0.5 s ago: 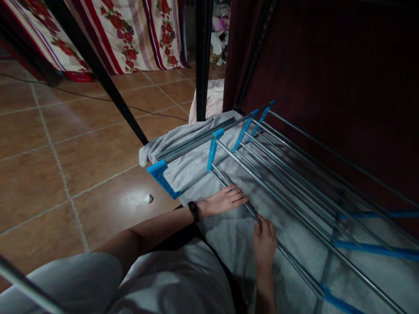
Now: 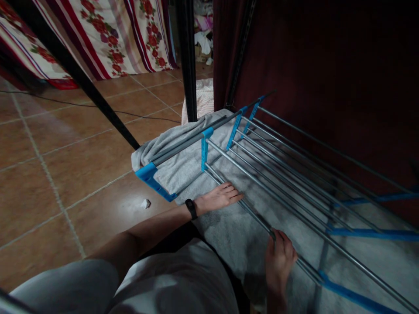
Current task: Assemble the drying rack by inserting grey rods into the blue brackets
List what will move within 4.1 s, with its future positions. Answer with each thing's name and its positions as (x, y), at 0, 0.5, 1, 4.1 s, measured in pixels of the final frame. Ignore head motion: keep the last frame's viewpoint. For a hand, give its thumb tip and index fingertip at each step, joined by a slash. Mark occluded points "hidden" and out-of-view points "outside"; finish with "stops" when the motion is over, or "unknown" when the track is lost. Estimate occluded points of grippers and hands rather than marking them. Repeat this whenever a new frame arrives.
drying rack frame with blue brackets: (275, 174) (275, 174) (275, 174) (284, 180)
grey metal rod: (255, 215) (242, 201) (238, 196) (247, 207)
left hand: (232, 196)/(244, 197) (237, 205)/(251, 206) (268, 229)/(283, 236) (332, 276)/(338, 281)
right hand: (271, 240)/(274, 230) (285, 249)/(283, 235) (290, 249)/(290, 235) (353, 275)/(343, 273)

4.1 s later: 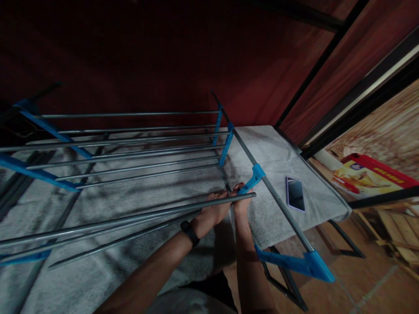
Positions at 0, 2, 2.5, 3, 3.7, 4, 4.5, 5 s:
drying rack frame with blue brackets: (154, 174) (145, 173) hidden hidden (147, 171) stops
grey metal rod: (147, 230) (139, 223) (139, 223) (139, 223) (139, 223) (139, 223) (134, 225) (129, 228)
left hand: (230, 201)/(236, 198) (234, 191)/(245, 178) (243, 191)/(249, 181) (239, 185)/(246, 176) (242, 182)/(244, 180) (243, 184)/(248, 174) (182, 218)/(185, 207) (183, 215)/(188, 209)
right hand: (239, 186)/(237, 189) (256, 170)/(244, 169) unknown

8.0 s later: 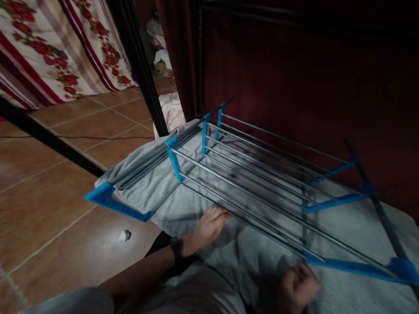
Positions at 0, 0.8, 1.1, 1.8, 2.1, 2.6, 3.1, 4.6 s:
drying rack frame with blue brackets: (252, 188) (250, 175) (248, 174) (248, 175) (249, 174) (250, 175) (249, 175) (251, 184)
grey metal rod: (239, 209) (228, 206) (229, 204) (232, 205) (234, 205) (234, 205) (235, 205) (238, 210)
left hand: (223, 221)/(231, 218) (179, 188)/(181, 183) (181, 185)/(181, 185) (182, 187)/(185, 187) (182, 187)/(185, 186) (183, 188)/(185, 187) (185, 183)/(185, 185) (184, 181)/(182, 185)

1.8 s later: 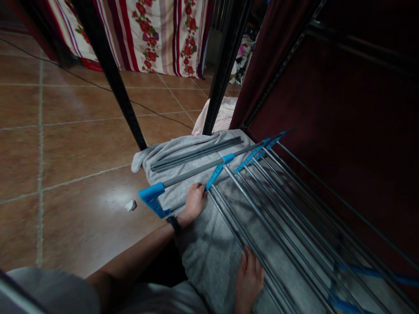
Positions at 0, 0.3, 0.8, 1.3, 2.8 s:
drying rack frame with blue brackets: (282, 218) (283, 218) (283, 219) (282, 219) (278, 228)
right hand: (241, 256)/(244, 247) (242, 256)/(246, 248) (242, 257)/(246, 248) (242, 256)/(246, 247) outside

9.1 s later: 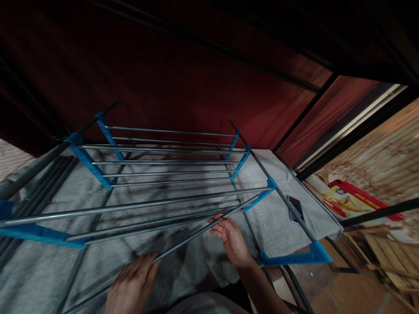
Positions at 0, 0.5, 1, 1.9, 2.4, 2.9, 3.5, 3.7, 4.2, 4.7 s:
grey metal rod: (180, 245) (170, 243) (170, 237) (169, 236) (175, 227) (151, 237) (145, 237) (145, 234) (144, 233) (146, 237)
left hand: (157, 266)/(158, 256) (156, 255)/(159, 245) (153, 248)/(159, 243) (15, 274)/(18, 269) outside/(72, 229) outside/(69, 230) (1, 234)/(49, 237) (1, 236)/(45, 240) (0, 236)/(42, 242) (3, 234)/(52, 234)
right hand: (221, 220)/(217, 220) (220, 218)/(214, 218) (208, 232)/(204, 228) (197, 221)/(190, 211) (200, 215)/(194, 204) (140, 243)/(131, 227) (75, 244)/(61, 236) (68, 246)/(61, 238) (64, 244)/(66, 241) (64, 244)/(67, 234)

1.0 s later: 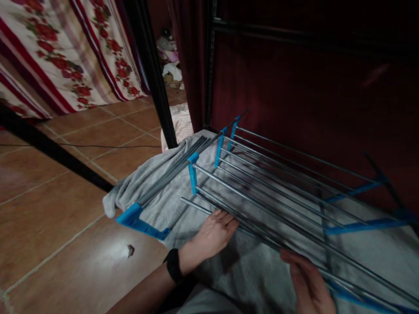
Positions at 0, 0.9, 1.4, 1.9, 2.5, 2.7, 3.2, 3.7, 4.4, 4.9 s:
drying rack frame with blue brackets: (272, 201) (272, 201) (261, 189) (262, 188) stops
grey metal rod: (249, 234) (243, 230) (246, 225) (238, 221) (235, 217) (237, 215) (237, 215) (238, 219) (237, 220) (242, 222)
left hand: (234, 230)/(237, 229) (183, 187)/(183, 185) (184, 169)/(204, 181) (183, 169)/(203, 180) (188, 166)/(196, 178) stops
right hand: (292, 267)/(286, 257) (273, 240)/(273, 226) (275, 236)/(273, 220) (229, 219)/(228, 202) (202, 190)/(198, 180) (200, 189)/(198, 181) (200, 187)/(199, 185) (199, 186)/(200, 181) stops

